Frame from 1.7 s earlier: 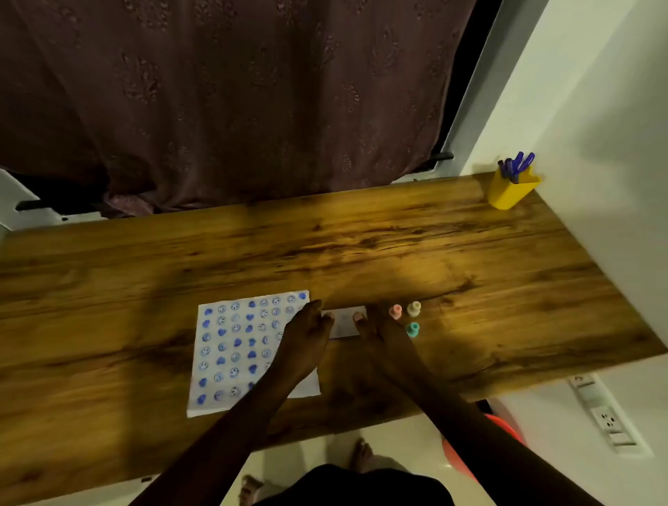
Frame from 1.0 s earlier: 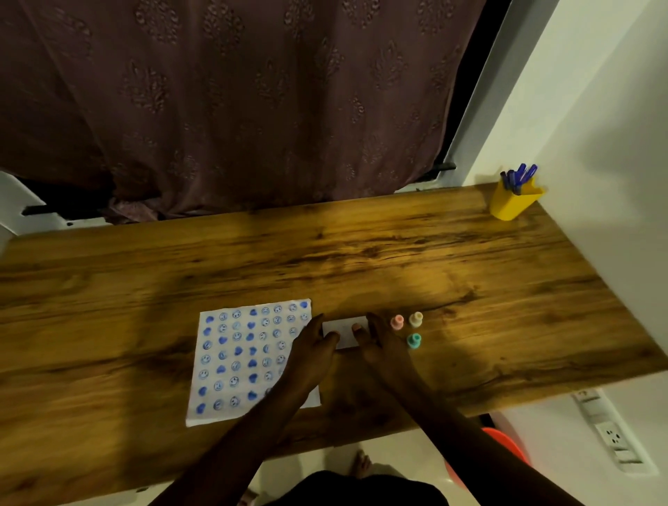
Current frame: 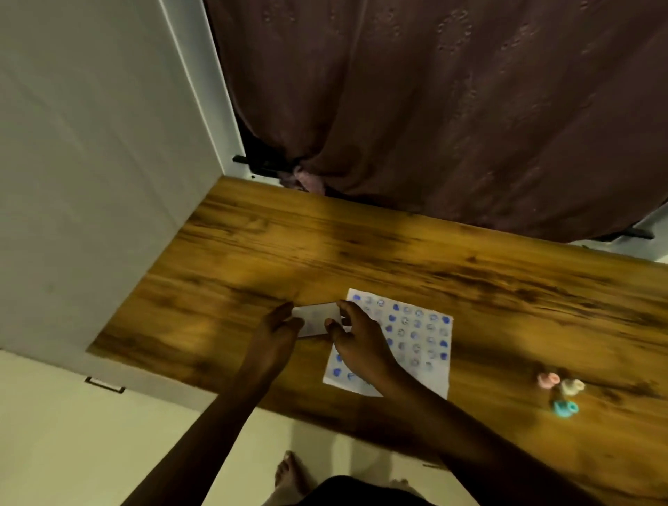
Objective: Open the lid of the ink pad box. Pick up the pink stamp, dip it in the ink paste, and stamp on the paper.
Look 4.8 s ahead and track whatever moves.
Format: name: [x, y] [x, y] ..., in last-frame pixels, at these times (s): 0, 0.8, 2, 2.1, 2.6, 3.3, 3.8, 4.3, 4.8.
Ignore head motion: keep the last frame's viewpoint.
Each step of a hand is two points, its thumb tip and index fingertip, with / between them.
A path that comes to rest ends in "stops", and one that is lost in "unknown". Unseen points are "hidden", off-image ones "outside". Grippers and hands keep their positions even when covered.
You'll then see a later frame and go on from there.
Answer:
ink pad box with white lid: [316, 319] [293, 336] [294, 335] [292, 333] [292, 330] [288, 326] stops
left hand: [299, 319]/[304, 306] [279, 348]/[274, 335] [282, 319]/[296, 313] [281, 310]/[289, 308] [282, 307]/[289, 292] [317, 299]/[321, 281] [434, 330]/[441, 319] [490, 359]/[497, 344] [507, 365]/[507, 348]
right hand: [329, 317]/[336, 299] [308, 347]/[315, 312] [316, 349]/[316, 322] [316, 348]/[314, 323] [315, 350]/[315, 320] [346, 319]/[350, 298] [459, 337]/[460, 319] [540, 373]/[536, 348] [557, 376]/[551, 376]

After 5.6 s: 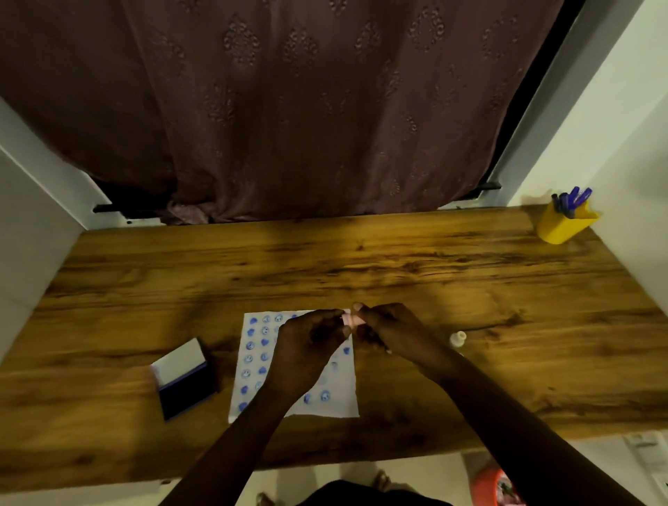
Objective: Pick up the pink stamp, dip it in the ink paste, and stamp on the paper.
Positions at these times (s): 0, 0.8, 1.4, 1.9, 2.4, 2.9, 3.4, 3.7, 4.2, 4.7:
pink stamp: [353, 319] [242, 336] [198, 380] [203, 380] [196, 383] [297, 355] [349, 359] [348, 360] [347, 360] [356, 346]
left hand: [344, 328]/[345, 311] [205, 350]/[206, 343] [132, 378]/[131, 371] [139, 377]/[138, 368] [153, 376]/[151, 366] [225, 372]/[222, 363] [265, 363]/[261, 350] [265, 361]/[261, 349] [275, 356]/[270, 343] [282, 362]/[279, 347]
right hand: [356, 302]/[355, 330] [233, 340]/[245, 337] [196, 382]/[195, 369] [206, 391]/[200, 374] [197, 381]/[194, 372] [292, 359]/[295, 355] [343, 358]/[345, 346] [343, 366]/[347, 351] [343, 366]/[346, 358] [350, 349]/[355, 351]

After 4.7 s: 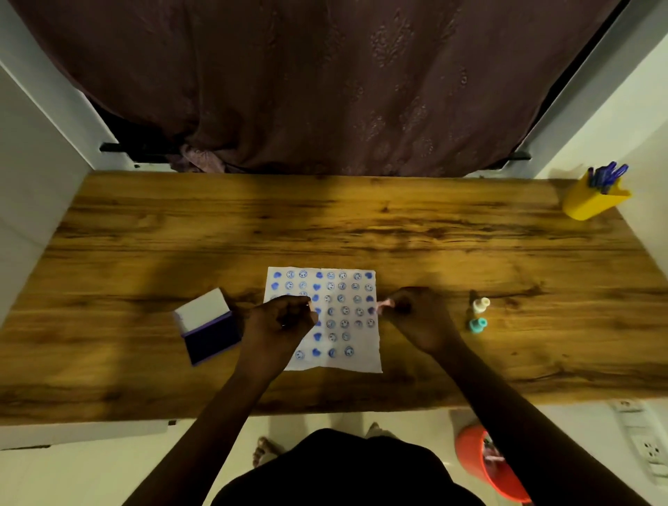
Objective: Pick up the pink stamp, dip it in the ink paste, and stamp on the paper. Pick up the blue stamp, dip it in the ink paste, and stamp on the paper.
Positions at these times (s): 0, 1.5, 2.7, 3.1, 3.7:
pink stamp: [384, 305] [424, 321] [452, 318] stops
blue stamp: [477, 326] hidden [485, 322] [466, 312] [398, 310]
left hand: [314, 315]/[309, 301] [415, 339]/[415, 314] [424, 328]/[430, 314] [434, 322]/[433, 304] [395, 317]/[397, 294]
right hand: [379, 307]/[383, 310] [433, 319]/[436, 328] [487, 318]/[487, 303] [477, 297]/[479, 316] [405, 291]/[391, 310]

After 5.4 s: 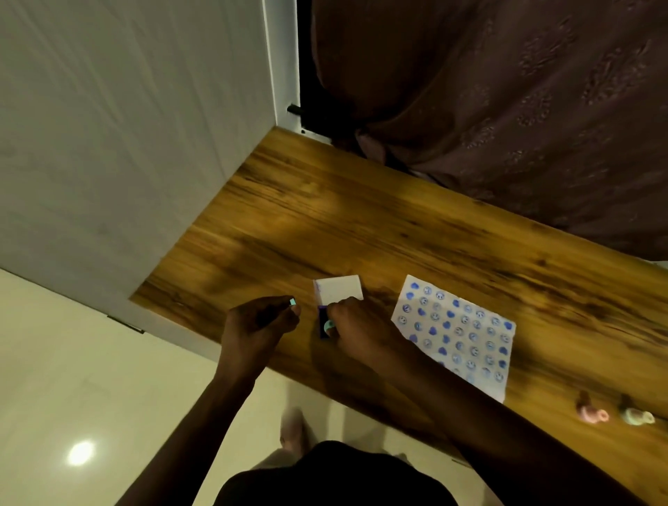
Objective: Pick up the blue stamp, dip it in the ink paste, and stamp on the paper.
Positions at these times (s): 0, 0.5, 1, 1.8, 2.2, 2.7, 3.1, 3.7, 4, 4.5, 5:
blue stamp: [329, 327] [331, 325] [334, 323] [496, 386] [493, 385] [489, 387] [494, 384] [565, 415] [575, 421] [614, 445] [630, 432]
left hand: [296, 308]/[297, 301] [306, 311]/[305, 304] [330, 319]/[334, 309] [434, 355]/[434, 340] [443, 357]/[443, 342] [449, 358]/[448, 341] [461, 362]/[458, 342] [530, 415]/[549, 394] [556, 426]/[568, 405] [621, 461]/[619, 431] [589, 434]/[604, 417]

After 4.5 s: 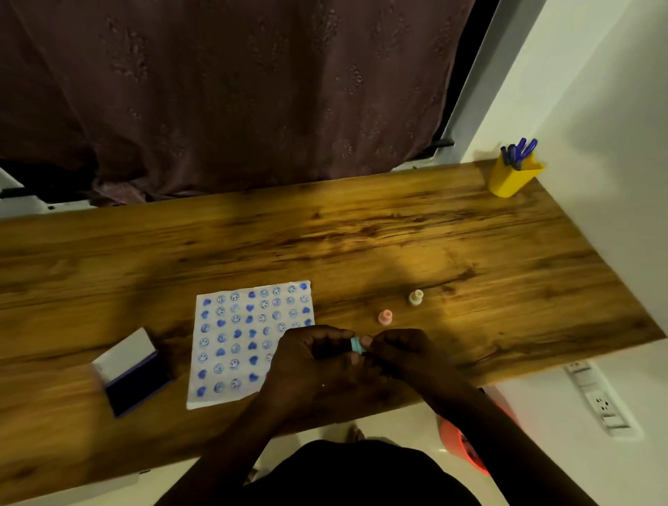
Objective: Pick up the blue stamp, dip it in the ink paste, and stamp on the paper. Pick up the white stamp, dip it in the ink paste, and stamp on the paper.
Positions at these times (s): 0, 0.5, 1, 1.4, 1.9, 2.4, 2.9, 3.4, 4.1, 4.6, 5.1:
blue stamp: [357, 345] [407, 314] [402, 314] stops
white stamp: [416, 297] [416, 297] [416, 297] [415, 297] [409, 286] [315, 318] [231, 345] [169, 364] [155, 365] [162, 365] [155, 351]
left hand: [359, 357]/[356, 332] [360, 342]/[360, 323] [360, 341]/[360, 321] [368, 338]/[372, 319] [363, 334]/[364, 315] [304, 328]/[301, 306] [214, 362]/[211, 340] [110, 402]/[113, 388] [37, 444]/[40, 436] [51, 439]/[51, 432] [83, 430]/[83, 417]
right hand: [365, 337]/[360, 351] [407, 315]/[410, 311] [405, 321]/[402, 307] [423, 301]/[420, 288] [409, 285]/[412, 285] [316, 314]/[313, 318] [226, 349]/[218, 342] [155, 375]/[156, 363] [142, 376]/[144, 357] [152, 375]/[153, 353] [138, 360]/[149, 355]

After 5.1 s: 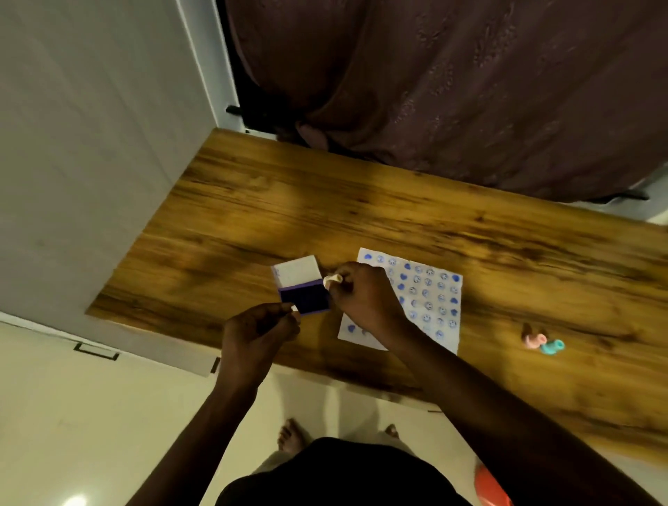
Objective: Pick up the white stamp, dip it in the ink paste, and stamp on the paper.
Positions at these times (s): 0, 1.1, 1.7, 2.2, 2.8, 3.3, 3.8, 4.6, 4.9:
white stamp: [332, 280] [460, 334] [458, 335] [492, 322] [512, 358] [527, 366] [534, 368] [548, 359] [557, 359]
left hand: [294, 316]/[296, 306] [393, 317]/[393, 306] [409, 317]/[412, 306] [424, 332]/[421, 315] [486, 361]/[499, 342] [507, 370]/[514, 351] [520, 371]/[523, 356] [504, 351]/[508, 337] [502, 346]/[503, 332]
right hand: [330, 281]/[334, 280] [457, 338]/[458, 343] [452, 338]/[453, 334] [487, 323]/[493, 330] [516, 363]/[510, 347] [535, 374]/[532, 353] [543, 371]/[532, 363] [548, 358]/[551, 359] [555, 359]/[563, 358]

